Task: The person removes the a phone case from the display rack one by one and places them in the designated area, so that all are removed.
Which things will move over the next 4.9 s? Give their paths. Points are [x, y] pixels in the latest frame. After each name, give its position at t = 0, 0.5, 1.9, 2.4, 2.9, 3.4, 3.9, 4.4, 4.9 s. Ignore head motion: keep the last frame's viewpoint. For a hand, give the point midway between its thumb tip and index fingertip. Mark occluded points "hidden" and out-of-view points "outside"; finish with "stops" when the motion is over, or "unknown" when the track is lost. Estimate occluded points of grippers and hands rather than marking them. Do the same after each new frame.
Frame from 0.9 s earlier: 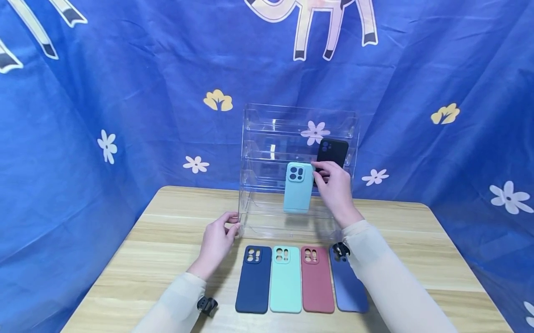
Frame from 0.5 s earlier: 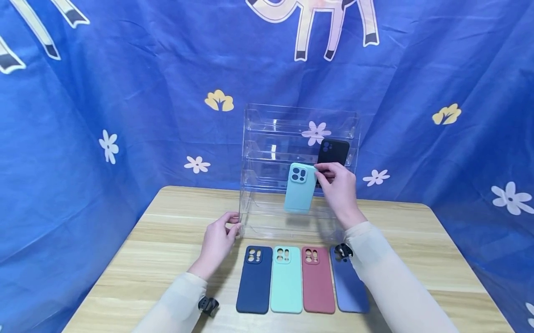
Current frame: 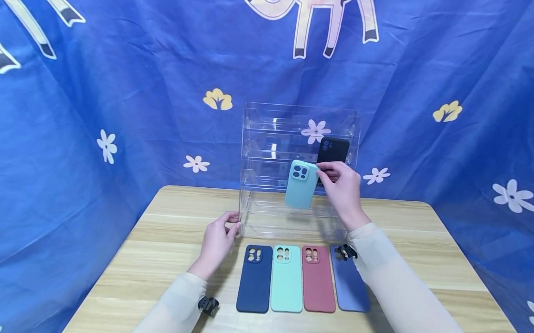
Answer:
mint green phone case: [301, 185] [312, 182] [375, 238] [385, 258] [381, 273] [382, 276] stops
right hand: [304, 168] [320, 164] [383, 213] [386, 231] [376, 244] [372, 249] [370, 250] [371, 251] [363, 229]

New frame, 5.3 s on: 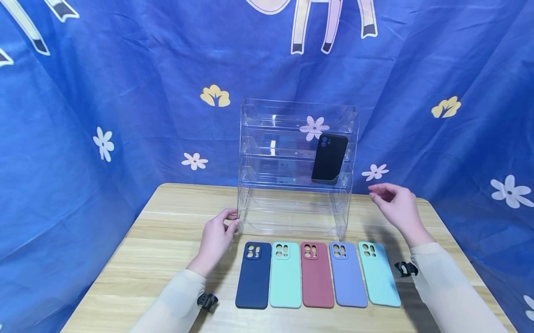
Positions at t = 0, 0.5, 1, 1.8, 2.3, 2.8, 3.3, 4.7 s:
black phone case: [330, 157] [330, 157] [330, 157] [329, 158] [331, 156] [334, 151] [353, 163] [412, 235]
right hand: [357, 191] [350, 162] [337, 142] [332, 141] [335, 140] [346, 136] [368, 147] [419, 214]

